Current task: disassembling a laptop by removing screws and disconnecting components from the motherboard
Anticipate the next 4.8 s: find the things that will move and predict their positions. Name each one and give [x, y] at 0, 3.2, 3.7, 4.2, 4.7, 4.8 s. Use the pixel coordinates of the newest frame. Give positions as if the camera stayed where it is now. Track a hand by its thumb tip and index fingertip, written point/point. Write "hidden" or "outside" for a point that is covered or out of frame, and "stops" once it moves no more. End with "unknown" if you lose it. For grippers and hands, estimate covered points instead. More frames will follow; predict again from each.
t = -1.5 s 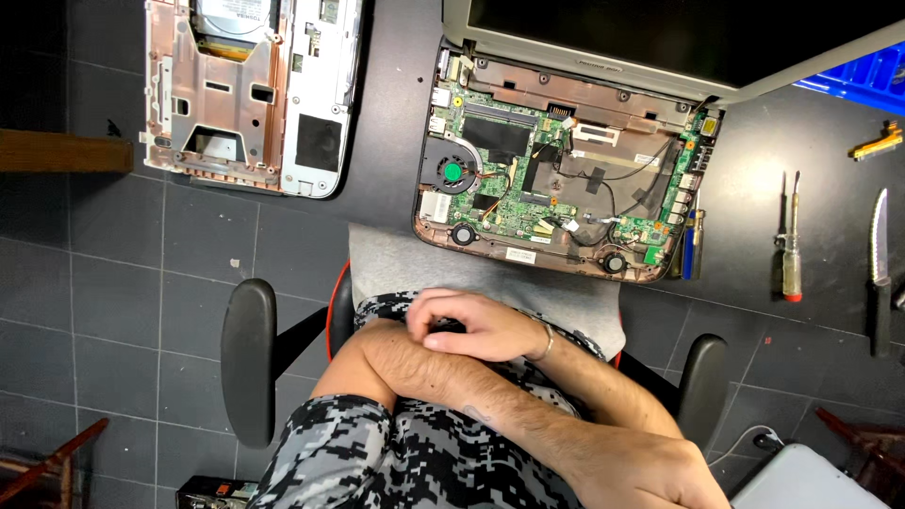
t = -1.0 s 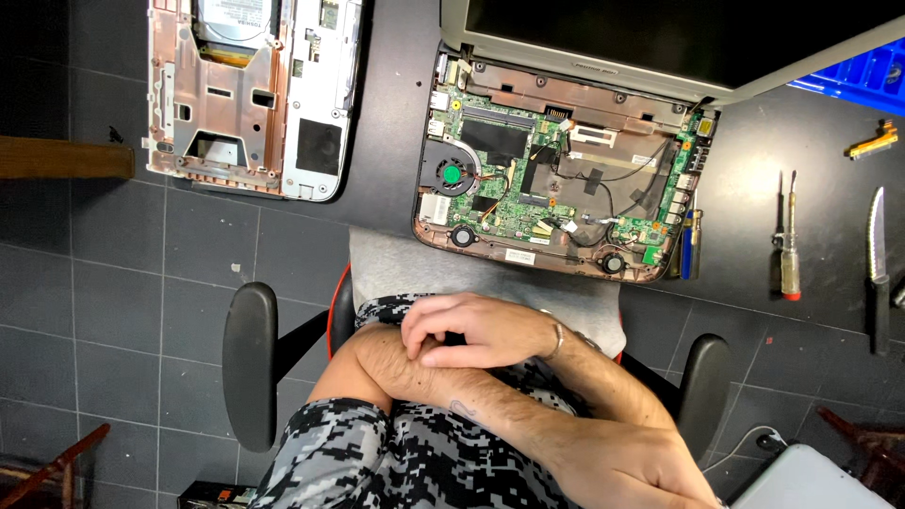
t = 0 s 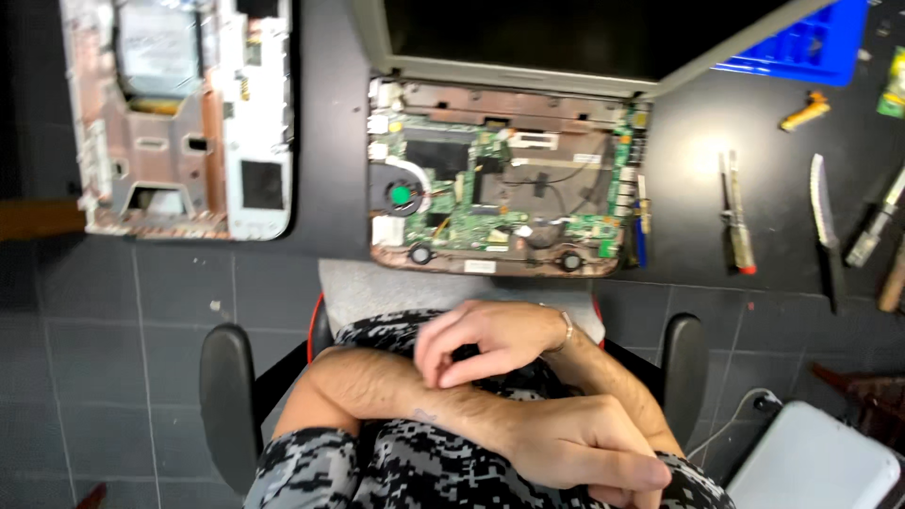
blue-handled screwdriver: [642, 226] [676, 212] [667, 187] [678, 196] [684, 188] [684, 185]
left hand: [662, 482]/outside [344, 243]/[355, 236] [374, 214]/[398, 186] [354, 241]/[377, 224] [353, 230]/[376, 229] [350, 225]/[373, 233]
right hand: [435, 380]/[434, 385] [653, 210]/[672, 204] [638, 200]/[659, 190] [679, 215]/[685, 207] [686, 209]/[692, 202] [687, 208]/[693, 200]

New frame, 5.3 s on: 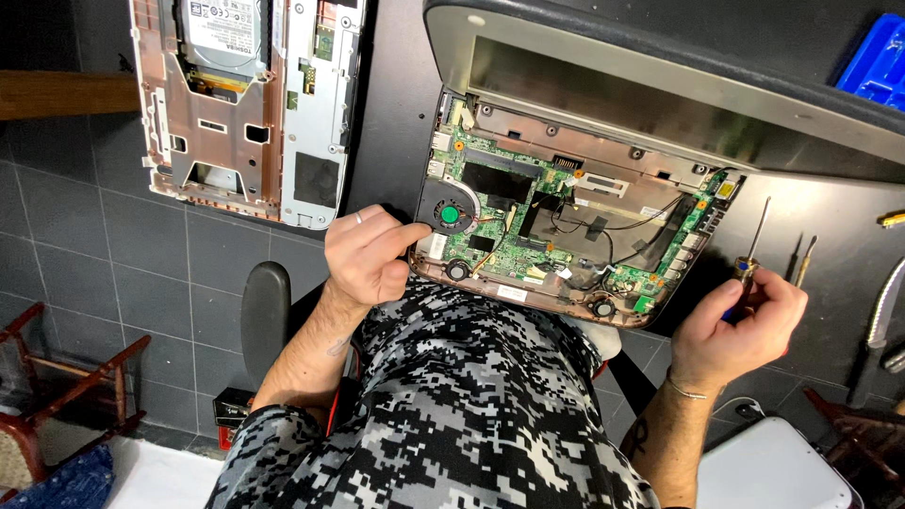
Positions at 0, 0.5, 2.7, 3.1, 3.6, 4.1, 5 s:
blue-handled screwdriver: [745, 269] [743, 267] [753, 246] [754, 258] [774, 268] [780, 273] [781, 263]
left hand: [396, 269]/[425, 233] [432, 263]/[431, 231] unknown
right hand: [743, 285]/[751, 276] [740, 284]/[750, 276] [756, 266]/[765, 251] [754, 275]/[764, 260] [778, 295]/[792, 275] [764, 296]/[784, 278] [760, 285]/[792, 271]

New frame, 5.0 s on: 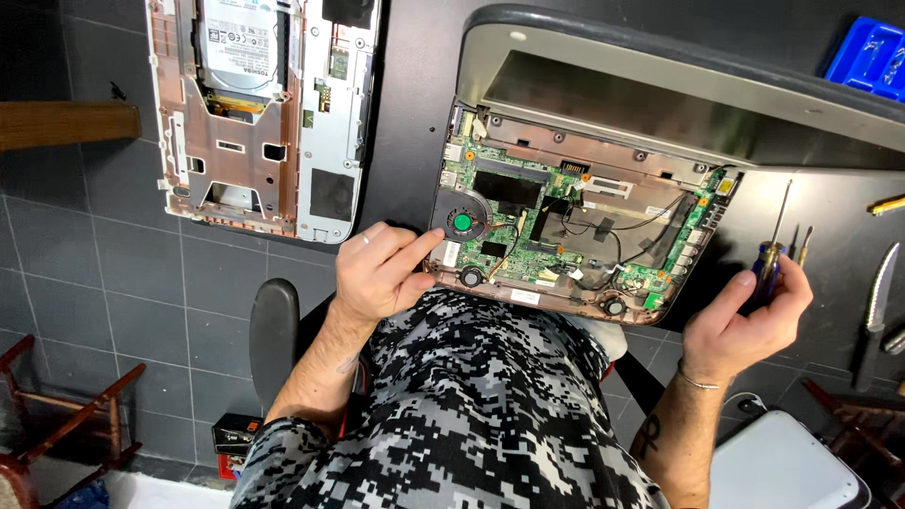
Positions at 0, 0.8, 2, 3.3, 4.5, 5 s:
blue-handled screwdriver: [769, 254] [770, 256] [767, 255] [845, 273] outside hidden
left hand: [429, 284]/[438, 233] [419, 286]/[436, 242] [439, 268]/[444, 242] [434, 236]/[445, 243] [391, 238]/[419, 250] [404, 248]/[419, 246]
right hand: [750, 277]/[780, 261] [751, 278]/[781, 260] [752, 276]/[779, 258] [841, 288]/[869, 272] outside outside

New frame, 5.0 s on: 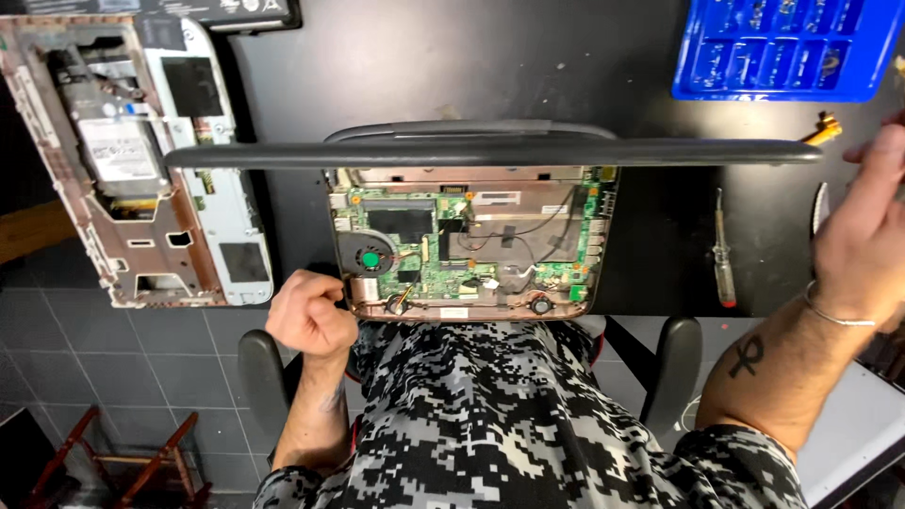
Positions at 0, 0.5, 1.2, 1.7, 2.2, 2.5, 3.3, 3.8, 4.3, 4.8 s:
blue-handled screwdriver: hidden hidden outside outside outside [894, 139] [680, 184] [683, 181] [678, 184] [661, 175]
left hand: [312, 294]/[341, 283] [315, 297]/[340, 284] [316, 288]/[343, 277] [316, 283]/[344, 272] [318, 281]/[347, 270] [317, 281]/[345, 268] [321, 279]/[358, 272] [318, 277]/[358, 272] [324, 277]/[360, 272] [323, 287]/[361, 279]

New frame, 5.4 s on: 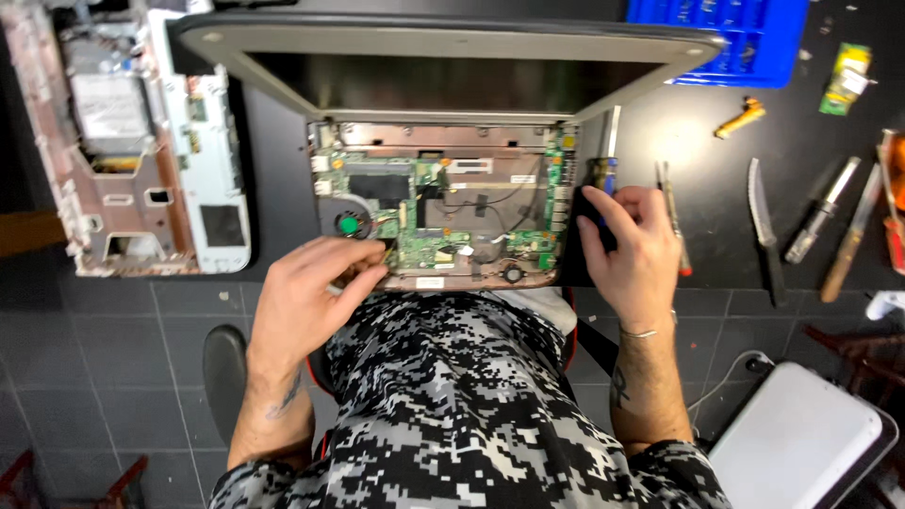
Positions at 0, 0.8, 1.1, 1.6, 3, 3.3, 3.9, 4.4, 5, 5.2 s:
blue-handled screwdriver: [605, 170] [807, 57] [791, 45] [836, 77] [420, 317] [418, 319] [416, 302] [427, 300] [416, 301] [428, 300]
left hand: [382, 268]/[388, 254] [368, 246]/[373, 226] [360, 241]/[366, 222] [360, 241]/[368, 225] [334, 316]/[334, 305] [328, 313]/[325, 310] [339, 297]/[338, 293] [346, 286]/[341, 280] [335, 285]/[321, 278] [339, 288]/[323, 268]
right hand: [577, 217]/[582, 190] [798, 90]/[806, 69] [776, 67]/[786, 44] [839, 110]/[842, 93] [441, 331]/[423, 304] [436, 330]/[419, 305] [435, 314]/[417, 294] [449, 310]/[430, 287] [424, 314]/[408, 289] [436, 318]/[425, 290]

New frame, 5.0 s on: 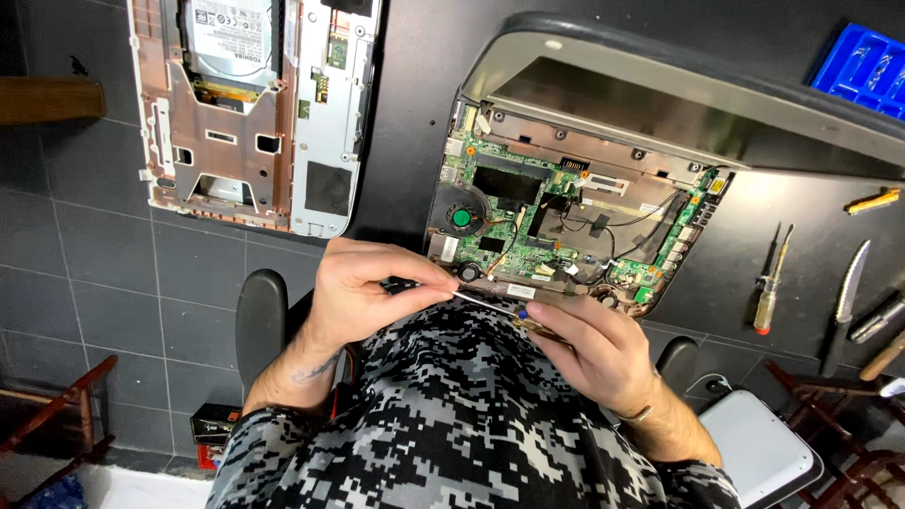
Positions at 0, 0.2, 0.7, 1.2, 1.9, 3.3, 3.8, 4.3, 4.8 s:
blue-handled screwdriver: [523, 315] [534, 316] [612, 268] [558, 263] [525, 243] hidden hidden [501, 250] [499, 259]
left hand: [456, 287]/[449, 280] [460, 292]/[455, 270] [506, 252]/[508, 227] [479, 258]/[473, 252] [480, 254]/[474, 258] [490, 266]/[483, 250] [506, 225]/[487, 222] [497, 238]/[509, 225] [490, 229]/[499, 220]
right hand: [526, 329]/[520, 303] [537, 335]/[536, 306] [621, 277]/[630, 271] [566, 280]/[568, 264] [534, 259]/[542, 246] [497, 248]/[553, 270] [562, 257]/[543, 255] [478, 276]/[561, 274] [480, 272]/[540, 268]

